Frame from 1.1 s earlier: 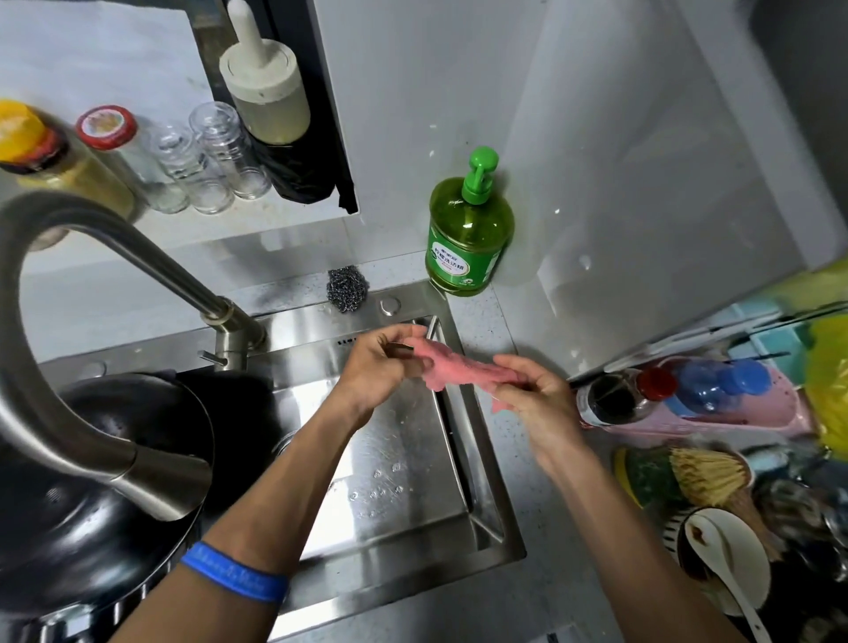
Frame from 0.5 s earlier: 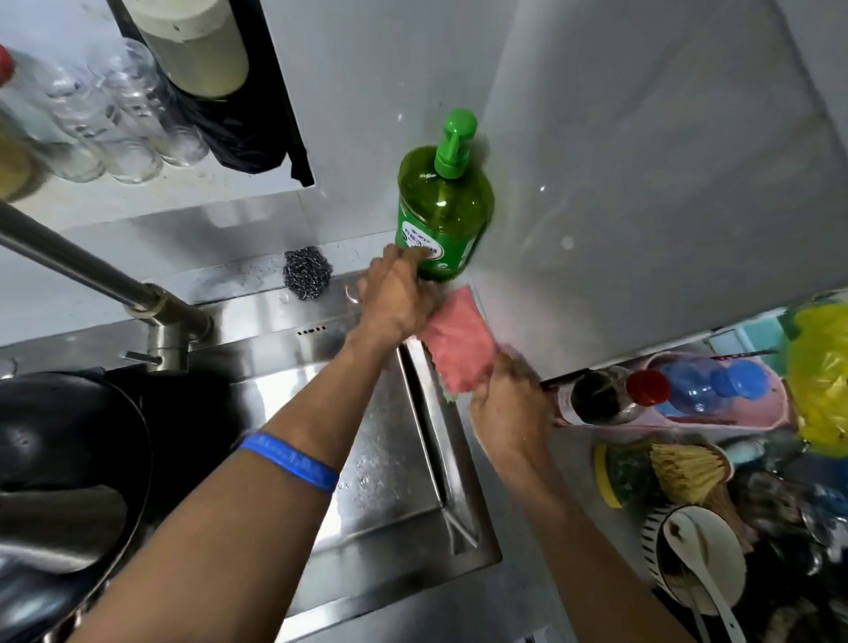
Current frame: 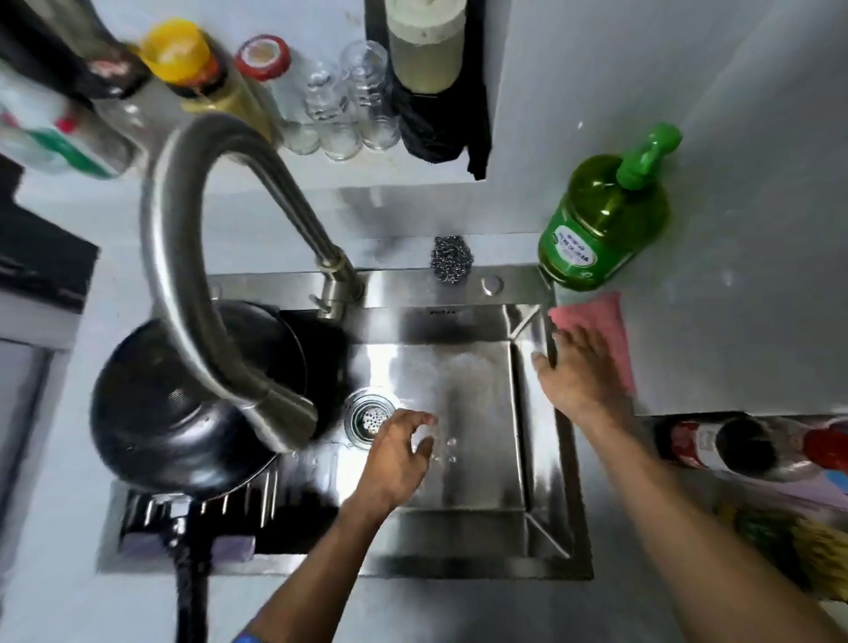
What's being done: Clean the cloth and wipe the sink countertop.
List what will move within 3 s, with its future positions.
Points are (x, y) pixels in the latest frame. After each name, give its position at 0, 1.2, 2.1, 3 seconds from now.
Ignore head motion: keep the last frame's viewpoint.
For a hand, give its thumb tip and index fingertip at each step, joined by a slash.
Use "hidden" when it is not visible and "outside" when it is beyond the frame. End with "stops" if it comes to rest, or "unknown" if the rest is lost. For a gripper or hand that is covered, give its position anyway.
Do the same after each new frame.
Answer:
pink cloth: (599, 331) (566, 359) stops
steel faucet with pull-out spray head: (281, 418) (326, 364) (382, 451) (307, 410)
left hand: (420, 444)/(431, 427) (281, 383)/(288, 366) (208, 612)/(225, 590) (246, 492)/(260, 457)
right hand: (521, 350)/(537, 336) (323, 380)/(316, 358) (359, 437)/(361, 447) (266, 407)/(300, 397)

